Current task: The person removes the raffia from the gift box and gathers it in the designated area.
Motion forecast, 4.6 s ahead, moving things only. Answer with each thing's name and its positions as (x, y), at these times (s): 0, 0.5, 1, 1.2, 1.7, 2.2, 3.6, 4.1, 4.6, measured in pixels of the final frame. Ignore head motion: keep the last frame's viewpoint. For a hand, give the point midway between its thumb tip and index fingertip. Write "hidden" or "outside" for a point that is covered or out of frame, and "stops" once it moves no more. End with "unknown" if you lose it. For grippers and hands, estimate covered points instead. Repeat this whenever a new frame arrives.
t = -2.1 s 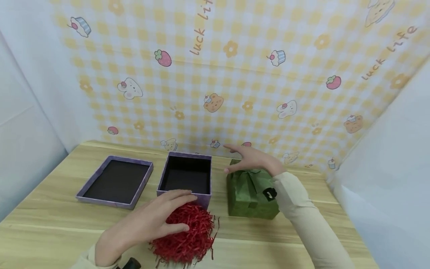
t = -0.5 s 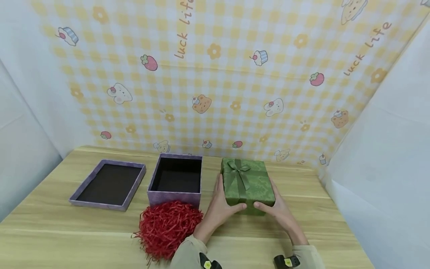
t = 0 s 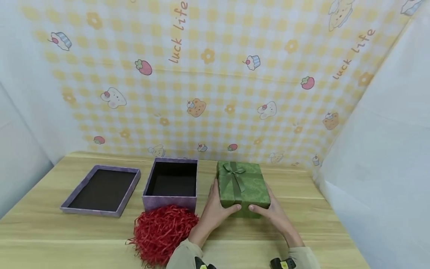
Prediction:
green gift box lid with ribbon bow: (243, 183) (243, 183) (243, 181) (243, 180) (243, 179) (244, 178) (241, 177) (237, 177) (237, 177)

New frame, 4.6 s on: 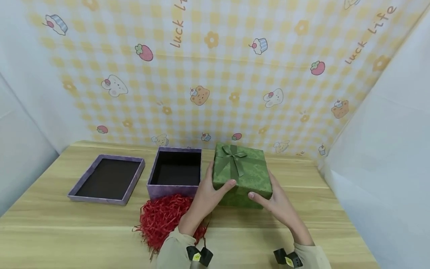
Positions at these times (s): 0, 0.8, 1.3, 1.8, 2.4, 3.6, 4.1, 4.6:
green gift box lid with ribbon bow: (241, 168) (243, 167) (251, 172) (248, 173) (253, 170) (257, 158) (242, 172) (238, 175)
left hand: (220, 169) (220, 166) (227, 171) (226, 172) (219, 167) (215, 162) (207, 170) (205, 172)
right hand: (254, 179) (278, 169) (274, 172) (275, 174) (278, 170) (284, 173) (273, 182) (268, 184)

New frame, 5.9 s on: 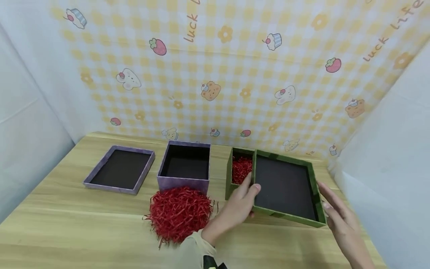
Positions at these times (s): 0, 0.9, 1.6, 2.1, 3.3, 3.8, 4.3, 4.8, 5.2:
green gift box lid with ribbon bow: (286, 187) (320, 204) (320, 206) (312, 205) (303, 193) (300, 192) (299, 194) (298, 196) (294, 193)
left hand: (254, 176) (291, 190) (292, 195) (286, 196) (287, 203) (289, 211) (299, 230) (293, 227) (269, 192)
right hand: (321, 193) (352, 210) (348, 210) (338, 207) (328, 193) (326, 194) unknown

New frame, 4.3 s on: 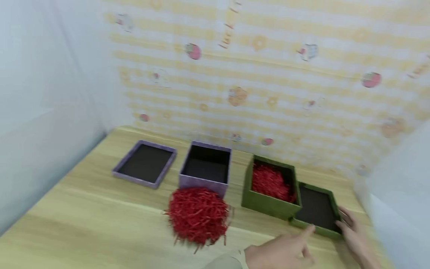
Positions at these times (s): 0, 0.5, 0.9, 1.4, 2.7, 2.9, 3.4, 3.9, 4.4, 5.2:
bunch of red raffia: (271, 183) (271, 183) (271, 183) (271, 183) (271, 183) (271, 183) (285, 183) (285, 183) (282, 182) (280, 182)
left hand: (318, 249) (312, 245) (289, 204) (279, 188) (281, 191) (281, 190) (282, 189) (280, 190) (277, 189) (272, 185)

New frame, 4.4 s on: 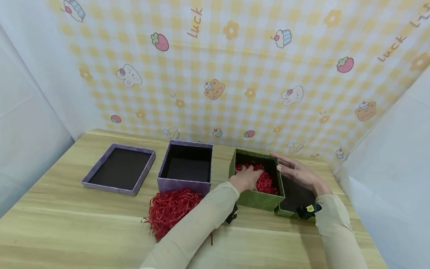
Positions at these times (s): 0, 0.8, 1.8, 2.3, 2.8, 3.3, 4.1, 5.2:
bunch of red raffia: (261, 180) (260, 180) (260, 180) (263, 178) (270, 185) (269, 207) (258, 236) (250, 236)
left hand: (260, 182) (256, 178) (261, 182) (264, 178) (274, 186) (276, 214) (263, 239) (264, 239)

